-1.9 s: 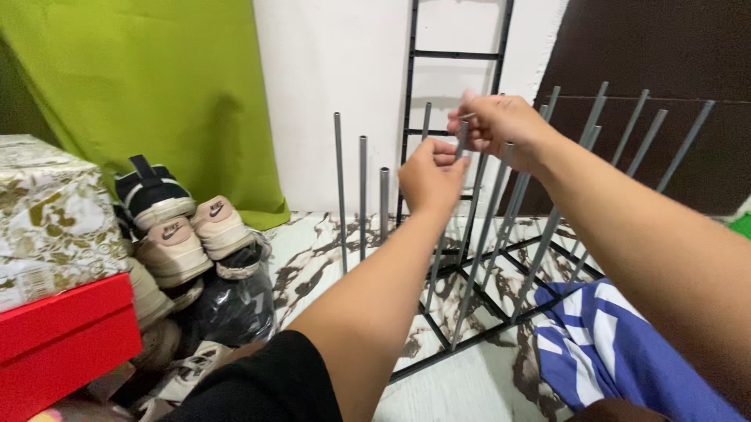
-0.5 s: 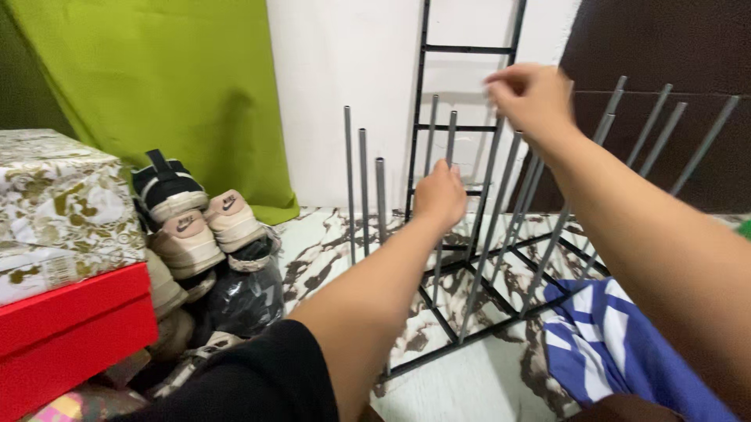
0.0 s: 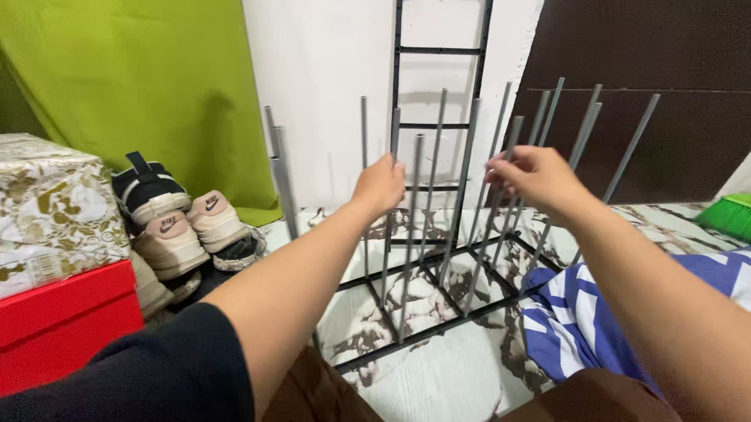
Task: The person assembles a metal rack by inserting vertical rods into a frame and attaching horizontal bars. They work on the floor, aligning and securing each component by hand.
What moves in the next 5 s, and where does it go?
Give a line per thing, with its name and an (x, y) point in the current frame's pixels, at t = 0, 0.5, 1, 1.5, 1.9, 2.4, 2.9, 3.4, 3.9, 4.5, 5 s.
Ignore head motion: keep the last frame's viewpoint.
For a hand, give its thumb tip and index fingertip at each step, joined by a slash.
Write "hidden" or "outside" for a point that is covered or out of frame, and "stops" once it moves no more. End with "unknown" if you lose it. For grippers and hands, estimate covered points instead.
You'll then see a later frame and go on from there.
left hand: (402, 164)/(395, 173) (456, 87)/(438, 63) (503, 183)/(489, 170) (497, 180)/(495, 166) (465, 175)/(448, 166) (459, 162)/(448, 160) (458, 162)/(451, 156) (457, 126)/(424, 129) (467, 128)/(424, 129) (495, 194)/(485, 207) (491, 208)/(468, 207)
right hand: (497, 168)/(492, 173) (486, 147)/(480, 152) (497, 132)/(493, 129) (493, 128)/(495, 130) (476, 120)/(469, 120) (460, 114)/(454, 112) (462, 112)/(460, 114) (429, 98)/(421, 95) (432, 98)/(428, 100) (573, 105)/(578, 80) (573, 118)/(561, 120)

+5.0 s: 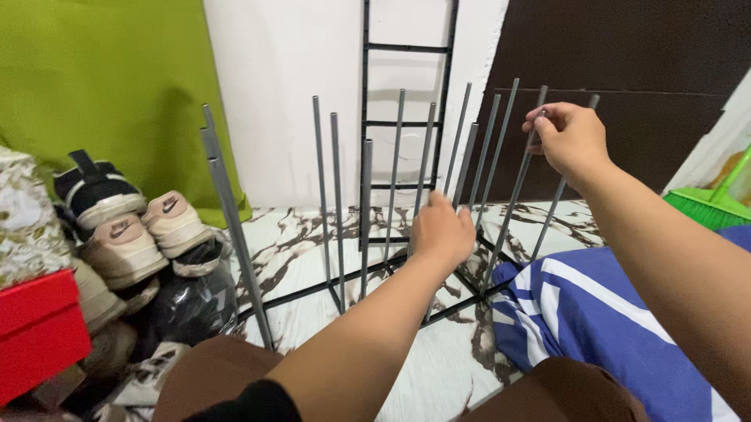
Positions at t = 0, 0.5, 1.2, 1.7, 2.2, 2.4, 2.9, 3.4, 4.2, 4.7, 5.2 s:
black rack frame fitted with gray rods: (401, 244) (416, 240) stops
left hand: (463, 208)/(441, 207) (521, 226)/(489, 228) (510, 126)/(497, 120) (500, 134)/(477, 126) (530, 177)/(504, 144) (546, 178)/(535, 154) (545, 180)/(540, 173) (537, 177)/(537, 177) (528, 174)/(532, 174) stops
right hand: (539, 119)/(528, 122) (530, 121)/(524, 123) (536, 124)/(529, 128) (526, 108)/(519, 121) (469, 95)/(464, 88) (468, 100)/(472, 96) (462, 92)/(462, 95) (589, 113)/(592, 106) (580, 114)/(583, 110) (545, 100)/(543, 101) (551, 100)/(553, 101)

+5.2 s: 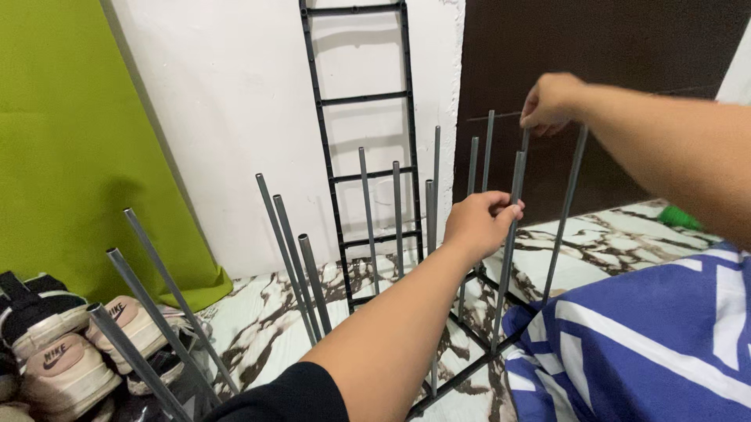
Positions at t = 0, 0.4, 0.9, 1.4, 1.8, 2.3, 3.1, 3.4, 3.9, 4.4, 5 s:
black arched ladder-like side frame: (370, 141) (370, 141) (370, 141) (370, 141) (370, 141) (370, 141) (352, 157) (341, 170) (272, 114) (292, 167) (353, 215)
black rack frame fitted with gray rods: (406, 302) (406, 302) (406, 302) (401, 307) (394, 311) stops
left hand: (515, 211)/(518, 209) (514, 208)/(519, 206) (527, 218)/(529, 214) (489, 296)/(490, 279) (485, 229)/(471, 192) (310, 176)/(305, 161) (273, 82)/(212, 64) outside outside/(11, 48) (77, 176)/(88, 184) (102, 230)/(131, 187)
right hand: (527, 121)/(530, 121) (496, 114)/(493, 103) (493, 116)/(494, 118) (510, 110)/(509, 88) (446, 94)/(437, 82) (357, 141)/(361, 113) (302, 145)/(322, 137) (299, 166)/(318, 151) (279, 134)/(270, 107) (296, 197)/(283, 189) (328, 235)/(325, 272)

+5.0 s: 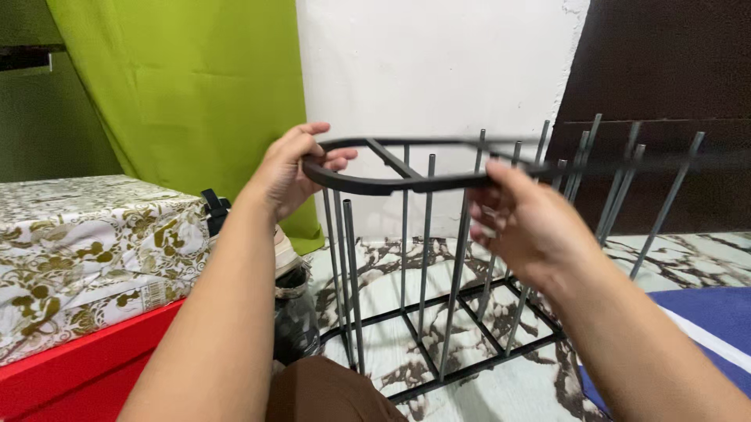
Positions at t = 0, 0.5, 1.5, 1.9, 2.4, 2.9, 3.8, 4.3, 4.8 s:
black arched ladder-like side frame: (499, 158) (487, 165) (507, 132) (512, 96) (537, 126) (531, 123) (525, 117) (515, 142) (517, 145)
black rack frame fitted with gray rods: (473, 267) (473, 267) (473, 267) (499, 247) (509, 248) (508, 248) (496, 253) stops
left hand: (319, 149)/(327, 127) (293, 177)/(298, 149) (318, 153)/(327, 152) (342, 165)/(340, 157) (353, 146)/(357, 140) (335, 147)/(344, 138) (306, 117)/(324, 132) (368, 162)/(359, 141) (371, 159)/(367, 146)
right hand: (489, 164)/(481, 189) (444, 189)/(444, 210) (487, 151)/(479, 170) (513, 139)/(510, 160) (544, 155)/(528, 172) (530, 153)/(518, 175) (538, 133)/(570, 101) (517, 181)/(527, 170) (526, 224)/(581, 195)

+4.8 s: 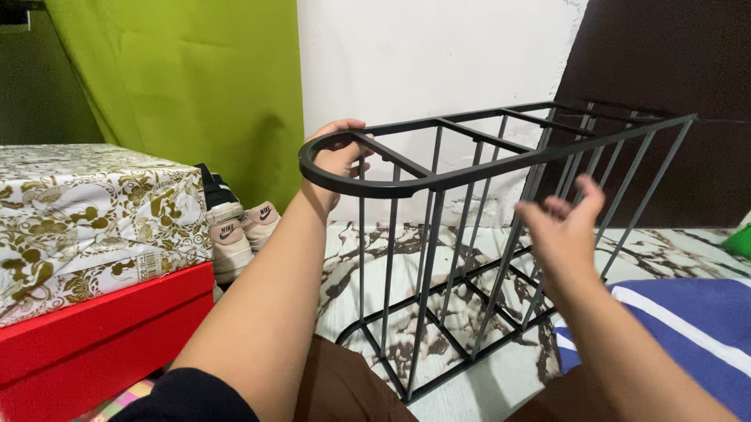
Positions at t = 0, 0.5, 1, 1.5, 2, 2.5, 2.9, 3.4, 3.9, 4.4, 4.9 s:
black arched ladder-like side frame: (516, 131) (516, 130) (513, 134) (520, 138) (553, 88) (447, 99) (434, 211) (476, 254) (422, 244) (429, 259) (407, 290)
black rack frame fitted with gray rods: (489, 237) (489, 237) (489, 237) (493, 248) (518, 239) (570, 235) (633, 276) (634, 297) (642, 286) (638, 307) (623, 319)
left hand: (368, 139)/(363, 126) (364, 141)/(361, 126) (365, 144)/(363, 126) (369, 130)/(366, 113) (367, 92)/(367, 68) (290, 170)/(286, 160) (354, 285)/(341, 268) (438, 264)/(419, 260) (361, 246)/(373, 231) (393, 261)/(401, 256) (365, 286)/(372, 280)
right hand: (519, 211)/(573, 185) (545, 169)/(557, 129) (403, 355)/(424, 324) (429, 323)/(421, 349) (480, 296)/(468, 315) (565, 275)/(571, 282) (639, 295)/(656, 294) (595, 341)/(637, 315) (723, 288)/outside outside (672, 377)/(716, 378)

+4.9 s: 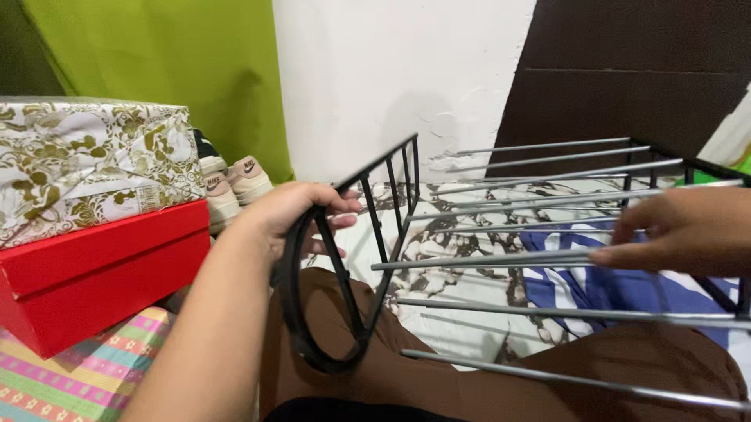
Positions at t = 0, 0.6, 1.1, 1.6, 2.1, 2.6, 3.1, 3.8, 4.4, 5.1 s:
black arched ladder-like side frame: (384, 207) (371, 204) (393, 208) (393, 209) (392, 204) (398, 189) (398, 197) (397, 184) (405, 187) (400, 196)
black rack frame fitted with gray rods: (563, 229) (542, 210) (536, 208) (532, 204) (535, 202) (536, 200) (533, 206) (528, 205) (534, 207) (535, 210)
left hand: (346, 205)/(353, 202) (352, 195)/(364, 206) (371, 191)/(381, 201) (366, 184)/(382, 194) (366, 154)/(388, 188) (369, 140)/(390, 180) (355, 149)/(390, 187) (364, 152)/(352, 215) (378, 158)/(359, 216) (361, 160)/(410, 195)
right hand: (595, 259)/(629, 260) (402, 258)/(419, 263) (407, 228)/(425, 249) (404, 221)/(417, 239) (402, 216)/(412, 231) (404, 201)/(410, 216) (397, 284)/(392, 261) (362, 260)/(384, 272) (375, 263)/(394, 275) (383, 262)/(393, 270)

